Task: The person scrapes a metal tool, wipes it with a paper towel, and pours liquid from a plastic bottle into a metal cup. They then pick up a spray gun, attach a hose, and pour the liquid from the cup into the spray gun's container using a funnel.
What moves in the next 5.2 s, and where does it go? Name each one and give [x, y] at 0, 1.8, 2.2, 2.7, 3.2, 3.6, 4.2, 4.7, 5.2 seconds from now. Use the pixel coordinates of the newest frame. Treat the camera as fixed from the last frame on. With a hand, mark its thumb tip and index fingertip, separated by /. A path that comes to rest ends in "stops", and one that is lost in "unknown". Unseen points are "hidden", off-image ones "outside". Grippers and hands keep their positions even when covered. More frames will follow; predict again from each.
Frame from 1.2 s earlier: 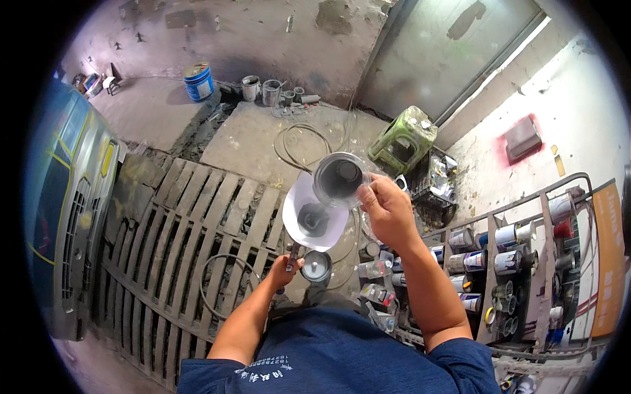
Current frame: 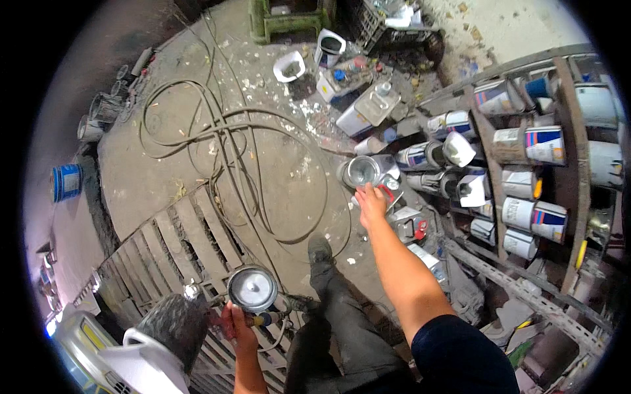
white paper strainer funnel: [143, 364] [222, 246] [262, 213] [341, 159] [373, 165] [359, 171] stops
spray gun with paint cup: [182, 327] [277, 259] [276, 220] [283, 214] [253, 261] [268, 287] [232, 340] outside outside
round dark spray gun lid: [252, 290] hidden [305, 247] [312, 246] [310, 256] [319, 278] [287, 381] hidden hidden
left hand: [232, 308]/[234, 302] [283, 259]/[280, 255] [285, 254]/[285, 253] [290, 252]/[289, 251] [282, 272]/[280, 264] [283, 293]/[280, 278] [258, 375]/[254, 369] outside outside
right hand: [368, 182]/[363, 185] [278, 312]/[269, 302] [312, 271]/[316, 262] [390, 208]/[388, 202] [374, 193]/[381, 187] [333, 247]/[311, 263] [275, 369]/[253, 365] unknown

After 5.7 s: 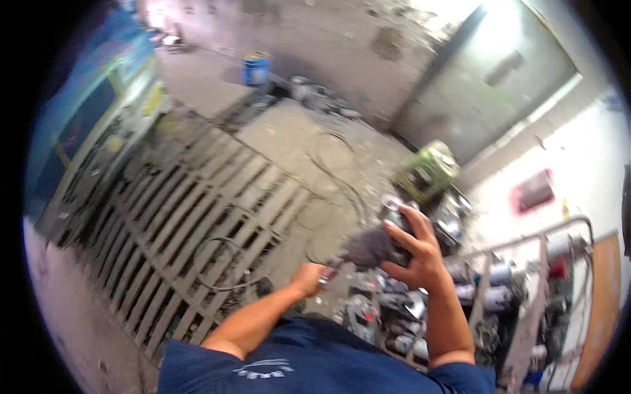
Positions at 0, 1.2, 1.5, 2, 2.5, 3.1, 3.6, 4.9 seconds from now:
spray gun with paint cup: [363, 249] [260, 314] [282, 326] [323, 345] [318, 357] [313, 366] [288, 387] outside
round dark spray gun lid: [396, 236] [175, 331] [209, 353] outside outside outside outside outside
left hand: [334, 272]/[328, 276] [267, 313]/[266, 316] [273, 325]/[269, 326] [296, 338]/[291, 338] [297, 351]/[298, 349] [296, 367]/[303, 355] [263, 373]/[274, 366] [222, 370]/[213, 367]
right hand: [388, 265]/[388, 226] [274, 328]/[277, 297] [283, 335]/[302, 312] [321, 378]/[347, 346] outside/[346, 372] [296, 390]/[337, 384] outside outside

